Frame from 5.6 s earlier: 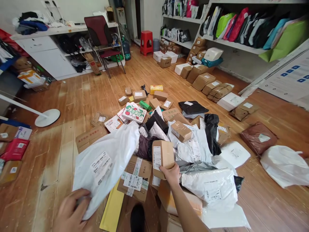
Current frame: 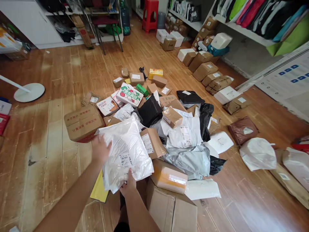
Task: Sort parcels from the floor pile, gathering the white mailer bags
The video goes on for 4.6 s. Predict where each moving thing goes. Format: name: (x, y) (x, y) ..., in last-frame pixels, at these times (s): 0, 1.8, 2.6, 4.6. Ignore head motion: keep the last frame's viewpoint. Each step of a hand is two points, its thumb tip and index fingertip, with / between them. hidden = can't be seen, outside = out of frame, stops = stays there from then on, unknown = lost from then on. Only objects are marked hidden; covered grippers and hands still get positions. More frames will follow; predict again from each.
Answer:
crinkled white mailer with label: (184, 135) (186, 187) (122, 150) (130, 151)
large grey mailer bag: (188, 161) (188, 161) (188, 161) (286, 198)
left hand: (111, 141)/(104, 134) (151, 198)/(134, 171) unknown
right hand: (129, 166)/(124, 169) (196, 210)/(184, 189) (137, 182)/(133, 163) unknown

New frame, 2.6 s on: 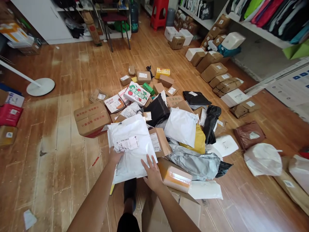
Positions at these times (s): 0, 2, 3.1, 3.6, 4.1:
crinkled white mailer with label: (131, 148) (141, 150) (128, 148) stops
large grey mailer bag: (194, 162) (292, 203) hidden (130, 155) (141, 184)

